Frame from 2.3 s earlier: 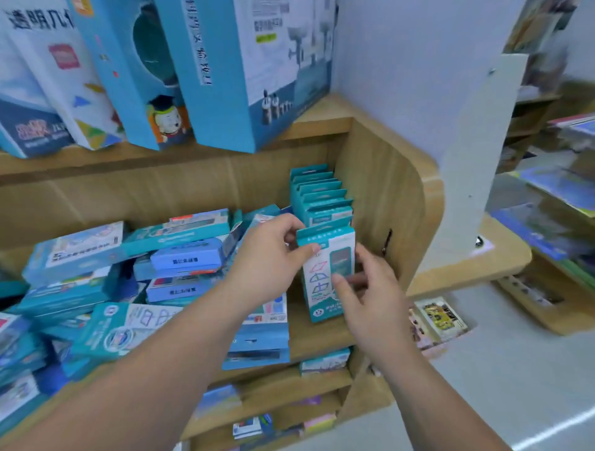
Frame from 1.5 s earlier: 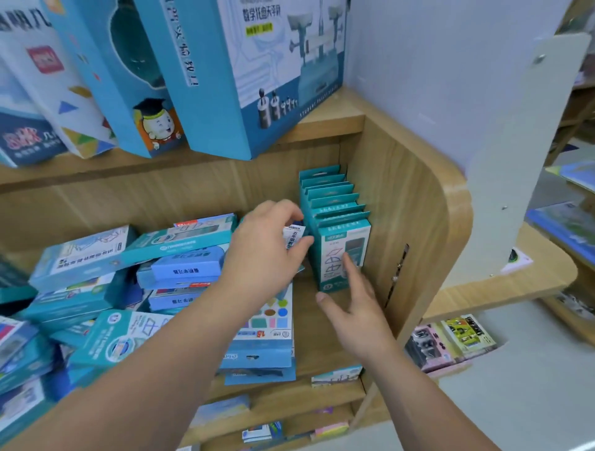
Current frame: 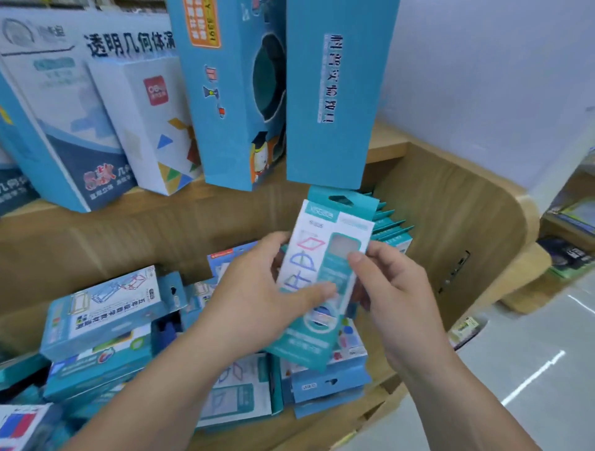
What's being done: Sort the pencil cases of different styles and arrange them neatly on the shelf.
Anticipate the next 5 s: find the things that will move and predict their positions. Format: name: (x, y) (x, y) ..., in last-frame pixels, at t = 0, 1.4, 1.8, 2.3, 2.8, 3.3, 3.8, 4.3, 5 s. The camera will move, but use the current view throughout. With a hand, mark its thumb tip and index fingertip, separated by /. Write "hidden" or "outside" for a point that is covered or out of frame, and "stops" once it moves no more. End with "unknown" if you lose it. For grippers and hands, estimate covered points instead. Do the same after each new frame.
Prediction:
teal and white geometry box: (321, 277) (419, 274) (423, 253) stops
teal and white geometry box: hidden hidden hidden outside outside outside outside outside (194, 362)
left hand: (340, 291)/(312, 251) (394, 256)/(387, 242) (350, 264)/(346, 254) (283, 325)/(250, 311) (71, 422)/(33, 408) outside outside outside (193, 379)/(203, 304)
right hand: (355, 255)/(342, 250) (387, 309)/(400, 264) (399, 304)/(396, 278) (351, 320)/(338, 303) (138, 398)/(137, 371) outside/(12, 416) (3, 392)/outside outside (203, 353)/(206, 272)

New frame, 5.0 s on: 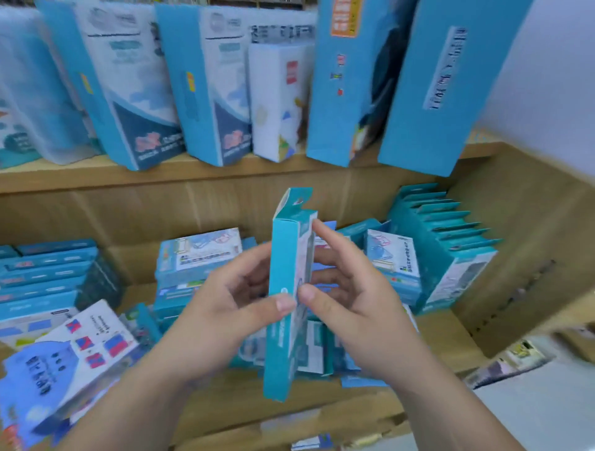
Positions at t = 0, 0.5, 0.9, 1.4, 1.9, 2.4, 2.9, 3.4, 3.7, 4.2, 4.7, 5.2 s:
teal and white geometry box: (290, 296) (474, 302) (471, 295) (466, 287) (460, 287) (467, 288) (467, 288) (467, 288) (467, 288) (467, 288) hidden hidden
teal geometry box with round seal: (253, 349) (253, 349) (253, 349) (253, 349) (253, 349) (253, 349) (279, 338) (262, 344) (244, 348) (178, 322) (23, 377) outside
blue and white area-learning box: (70, 364) (70, 364) (70, 364) (70, 364) (70, 364) (70, 364) (70, 364) (70, 364) (70, 364) (70, 364) (64, 367) (58, 369)
left hand: (296, 303)/(303, 251) (484, 282)/(495, 256) (467, 289)/(478, 272) (473, 271)/(475, 249) (469, 279)/(477, 243) (331, 313)/(322, 301) (264, 387)/(248, 353) (228, 349)/(218, 316) (207, 362)/(204, 316) (141, 374)/(111, 339) outside/(4, 342) outside
right hand: (301, 288)/(311, 224) (473, 317)/(515, 258) (482, 340)/(500, 294) (454, 331)/(481, 281) (459, 330)/(471, 289) (426, 334)/(416, 324) (293, 382)/(286, 333) (269, 380)/(266, 328) (251, 393)/(258, 339) (216, 313)/(256, 272) (73, 350)/(84, 297) (33, 441)/(68, 336)

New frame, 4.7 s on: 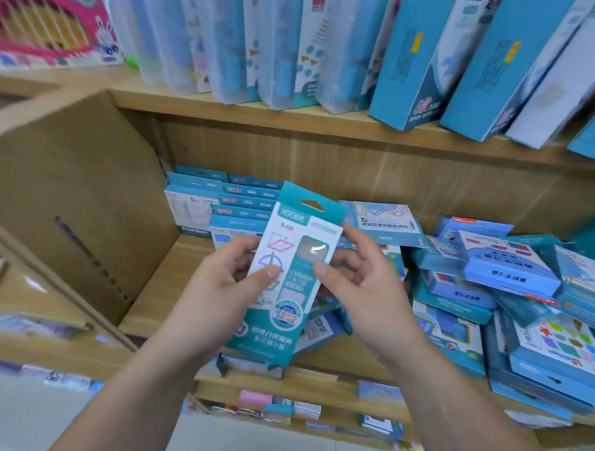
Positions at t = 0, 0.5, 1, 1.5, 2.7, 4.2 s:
teal geometry box with round seal: (286, 274) (162, 236) (170, 231) (165, 225) stops
blue and white area-learning box: (269, 277) (269, 280) (267, 280) (277, 278) (275, 306) (300, 316)
teal box with purple hang tab: hidden hidden hidden hidden (275, 353) (249, 300)
teal box with blue window: (294, 339) (294, 339) (294, 339) (294, 339) (264, 377) (281, 240)
left hand: (275, 263)/(277, 244) (159, 245)/(145, 237) (174, 245)/(152, 236) (244, 266)/(236, 267) (268, 306)/(264, 292) (280, 327)/(258, 273)
right hand: (315, 267)/(331, 228) (263, 324)/(272, 255) (275, 316)/(266, 237) (317, 239)/(321, 241) (293, 312)/(311, 295) (302, 330)/(316, 272)

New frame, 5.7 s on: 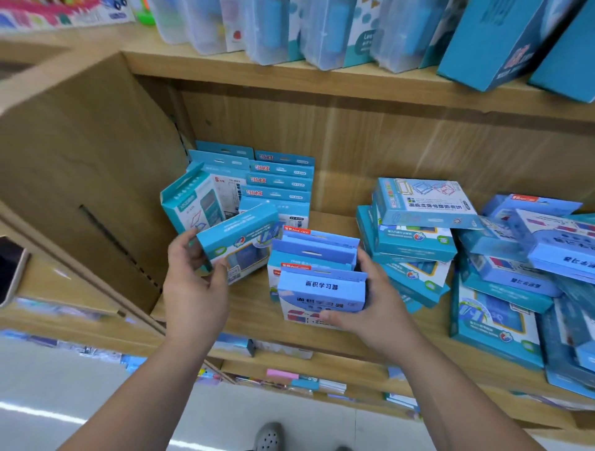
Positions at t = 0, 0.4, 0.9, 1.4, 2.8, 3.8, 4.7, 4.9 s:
blue and white area-learning box: (321, 296) (307, 282) (339, 272) (319, 246) (371, 170) (367, 188) (372, 202) (373, 204)
blue and white area-learning box: (316, 244) (299, 228) (296, 225) (296, 225) (296, 225) (322, 248) (290, 264) (280, 275)
teal box with purple hang tab: (293, 265) (277, 256) (281, 264) hidden (312, 265) (312, 288) (267, 302) (258, 305)
teal box with blue window: (240, 244) (231, 241) (212, 261) stops
light blue box with shape drawings: (426, 203) (426, 203) (426, 203) (428, 202) (478, 210) stops
flat teal box with green picture: (414, 239) (414, 239) (414, 239) (399, 240) (465, 259) stops
left hand: (222, 257)/(194, 228) (225, 259)/(187, 225) (292, 278)/(270, 249) (307, 241)/(304, 222) (354, 159)/(347, 123) (330, 281)/(331, 230) (299, 290)/(331, 241) (305, 316)/(339, 270)
right hand: (317, 320)/(341, 245) (306, 298)/(333, 229) (350, 288)/(361, 262) (381, 257)/(389, 231) (386, 180)/(403, 157) (380, 201)/(402, 192) (385, 216)/(410, 205) (386, 218)/(409, 208)

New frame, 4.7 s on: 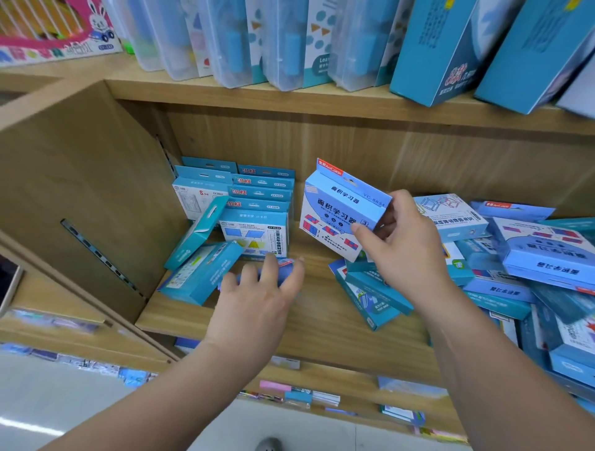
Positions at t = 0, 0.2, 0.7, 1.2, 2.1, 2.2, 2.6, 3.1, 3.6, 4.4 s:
blue and white area-learning box: (341, 211) (342, 213) (355, 218) (337, 238) (309, 195) (316, 198) (338, 208) (337, 211) (325, 207) (324, 188)
blue and white area-learning box: (270, 272) (261, 283) (254, 284) (265, 308) (265, 308) (265, 308) (265, 308) (265, 308) (265, 308) (274, 296)
teal box with purple hang tab: (242, 309) (233, 312) (236, 320) (276, 336) stops
light blue box with shape drawings: (448, 217) (448, 217) (448, 217) (448, 217) (435, 219) (434, 216) (442, 210) stops
flat teal box with green picture: (421, 263) (421, 263) (421, 263) (421, 263) (408, 244) (411, 239) (400, 238) stops
left hand: (274, 297)/(303, 249) (280, 323)/(313, 278) (302, 352)/(313, 303) (331, 237)/(322, 215) (305, 189)/(288, 168) (311, 192)/(296, 168) (338, 196)/(334, 169) (327, 204)/(324, 184) (311, 189)/(305, 181) (267, 310)/(260, 297)
right hand: (354, 224)/(377, 213) (355, 226)/(376, 216) (373, 233)/(394, 222) (366, 243)/(374, 213) (386, 301)/(368, 263) (375, 296)/(360, 252) (356, 264)/(356, 241) (347, 208)/(355, 194) (336, 196)/(345, 185) (294, 332)/(275, 275)

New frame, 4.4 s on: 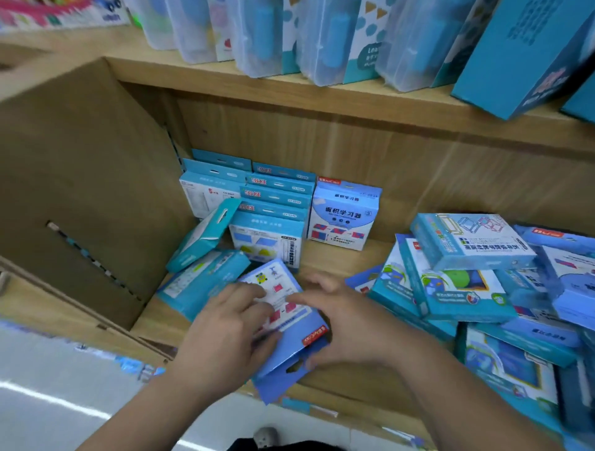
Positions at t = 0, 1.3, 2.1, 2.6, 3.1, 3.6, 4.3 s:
blue and white area-learning box: (282, 312) (347, 220) (340, 222) stops
blue and white area-learning box: (572, 284) (572, 284) (572, 284) (592, 299) (591, 278) (590, 264) (378, 222)
left hand: (276, 335)/(267, 317) (276, 248)/(278, 236) (356, 254)/(346, 234) (550, 333)/(554, 288) outside outside (372, 226)/(373, 164)
right hand: (303, 362)/(286, 293) (373, 195)/(372, 201) (374, 231)/(386, 208) outside outside outside (441, 207)/(415, 198)

